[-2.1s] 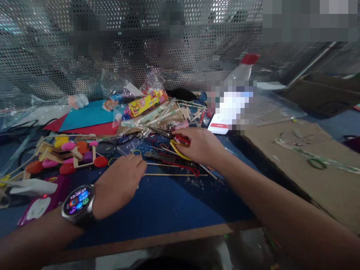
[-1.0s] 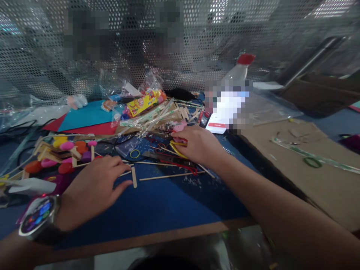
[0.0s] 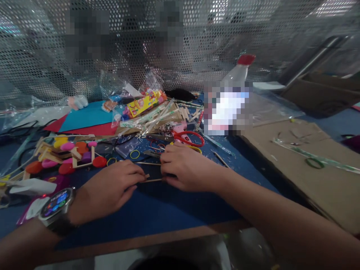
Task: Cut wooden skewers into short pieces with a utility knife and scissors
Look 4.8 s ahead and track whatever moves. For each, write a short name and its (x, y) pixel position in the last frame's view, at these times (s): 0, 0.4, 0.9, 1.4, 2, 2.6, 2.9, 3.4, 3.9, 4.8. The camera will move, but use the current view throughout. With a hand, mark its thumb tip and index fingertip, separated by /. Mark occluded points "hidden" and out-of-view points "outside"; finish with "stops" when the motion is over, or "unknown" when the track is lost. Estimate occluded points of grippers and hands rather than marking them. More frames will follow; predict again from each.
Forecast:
long wooden skewer: (162, 179) (159, 184) (156, 182) (155, 182) (152, 180) (153, 186) stops
short flat wooden craft stick: (144, 178) (149, 182) (147, 185) (146, 185) (146, 184) (148, 190) stops
left hand: (134, 183)/(147, 182) (139, 184)/(154, 184) (133, 185)/(145, 187) (137, 188)/(146, 187) (138, 183)/(143, 187) (138, 184)/(143, 191) (139, 186)/(141, 191) (135, 187)/(144, 190) (135, 187)/(139, 190) (134, 187)/(139, 190)
right hand: (163, 178)/(167, 177) (161, 183)/(166, 184) (158, 183)/(164, 184) (159, 183)/(163, 185) (157, 179)/(156, 182) (159, 185)/(159, 190) (156, 189)/(156, 190) (156, 188)/(154, 190) (156, 186)/(158, 195) (158, 188)/(156, 196)

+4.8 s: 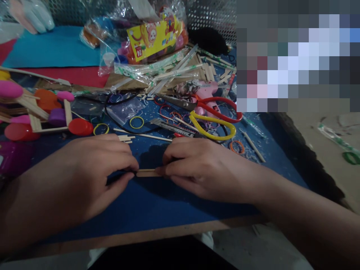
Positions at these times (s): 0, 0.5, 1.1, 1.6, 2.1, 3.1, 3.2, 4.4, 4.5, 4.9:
long wooden skewer: (159, 170) (159, 170) (159, 169) (160, 169) (174, 171) (179, 170) (179, 169) hidden hidden (164, 165)
short flat wooden craft stick: (150, 174) (149, 174) (152, 174) (153, 174) (158, 175) (158, 173) (159, 173) (150, 174) stops
red and black utility knife: (178, 132) (178, 132) (178, 132) (178, 132) (200, 143) (187, 133) (191, 139) stops
left hand: (133, 171)/(139, 174) (132, 169)/(137, 174) (146, 173)/(151, 174) (147, 171)/(149, 176) (151, 171)/(148, 181) (155, 173)/(159, 174) (152, 172)/(156, 174) (155, 178)/(160, 166) (141, 171)/(153, 149) (125, 173)/(141, 159)
right hand: (168, 172)/(164, 182) (169, 172)/(165, 181) (167, 173)/(161, 179) (167, 173)/(164, 181) (183, 150)/(169, 152) (186, 143)/(180, 134) (189, 162)/(193, 161) unknown

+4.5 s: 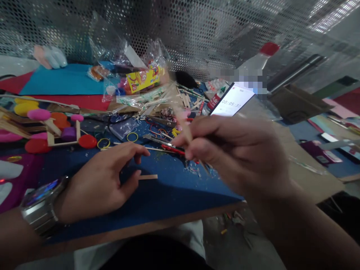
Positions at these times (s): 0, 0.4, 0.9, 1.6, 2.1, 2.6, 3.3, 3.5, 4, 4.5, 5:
long wooden skewer: (183, 124) (157, 170) (157, 171) (153, 175) (152, 175) (153, 175) (154, 174) (155, 174) (163, 175) (161, 176) (170, 174)
short flat wooden craft stick: (147, 177) (147, 177) (147, 177) (146, 178) (144, 178) (145, 178) (146, 179) (148, 178) (152, 179) (151, 179) (156, 180)
red and black utility knife: (172, 148) (172, 148) (172, 148) (172, 148) (172, 148) (172, 148) (172, 148) (172, 148) (179, 151) (183, 154) (183, 202)
left hand: (140, 171)/(149, 155) (127, 175)/(139, 164) (135, 175)/(141, 172) (137, 175)/(143, 178) (136, 175)/(139, 177) (130, 164)/(132, 168) (138, 175)/(143, 174) (145, 177)/(147, 181) (147, 175)/(144, 184) (147, 176)/(152, 173) (149, 179)/(151, 186)
right hand: (180, 146)/(170, 148) (161, 171)/(157, 172) (163, 171)/(158, 173) (157, 177)/(152, 180) (156, 177)/(151, 181) (157, 176)/(152, 182) (157, 175)/(156, 185) (159, 176)/(154, 183) (166, 155)/(160, 153) (182, 160)/(174, 137) (187, 211)/(169, 190)

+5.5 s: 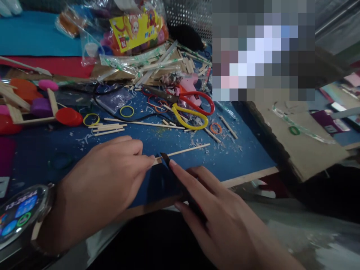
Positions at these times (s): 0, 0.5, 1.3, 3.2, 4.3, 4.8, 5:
red and black utility knife: (189, 197) (185, 203) (182, 205) (184, 199) stops
left hand: (151, 165)/(154, 167) (152, 168)/(153, 170) (161, 173)/(148, 176) (142, 166)/(158, 164) (152, 164)/(148, 174) (152, 165)/(147, 176) (151, 165)/(146, 176)
right hand: (186, 198)/(169, 164) (182, 209)/(163, 168) (183, 220)/(165, 172) (187, 210)/(170, 170) (186, 206)/(168, 168) stops

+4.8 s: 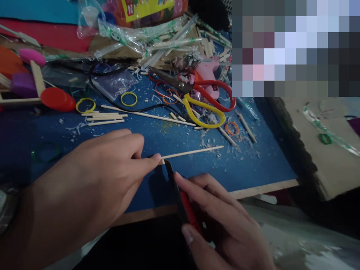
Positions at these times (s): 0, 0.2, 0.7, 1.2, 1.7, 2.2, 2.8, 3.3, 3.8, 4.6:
red and black utility knife: (187, 208) (187, 209) (185, 208) (183, 210) (184, 212) (184, 210) (185, 204) (183, 204) (182, 201) (186, 205)
left hand: (152, 168)/(146, 178) (151, 167)/(144, 178) (152, 167)/(148, 175) (148, 167)/(150, 171) (152, 169)/(151, 171) (144, 164)/(151, 173) (149, 167)/(145, 175) (154, 172)/(144, 178) (164, 180)/(148, 177) (165, 178)/(150, 176)
right hand: (190, 220)/(175, 176) (191, 219)/(175, 175) (188, 220)/(176, 175) (185, 222)/(171, 175) (187, 220)/(170, 176) (190, 217)/(171, 178) (187, 209)/(171, 169) (187, 212)/(170, 172) (183, 206)/(166, 169) (187, 207)/(166, 170)

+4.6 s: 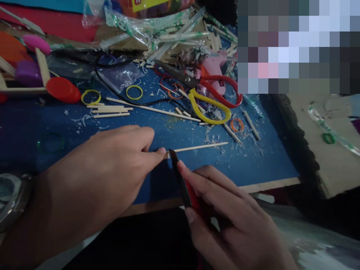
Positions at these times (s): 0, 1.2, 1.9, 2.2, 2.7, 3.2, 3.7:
red and black utility knife: (191, 197) (188, 193) (189, 189) (192, 200) (187, 188) (188, 198) (195, 208)
left hand: (172, 170)/(154, 168) (183, 184)/(158, 172) (185, 186)/(157, 170) (179, 193)/(155, 170) (179, 193)/(155, 175) (174, 190)/(152, 173) (179, 196)/(156, 164)
right hand: (192, 199)/(171, 162) (188, 194)/(168, 156) (188, 190)/(166, 158) (193, 202)/(170, 163) (186, 189)/(164, 156) (189, 198)/(165, 164) (196, 205)/(166, 173)

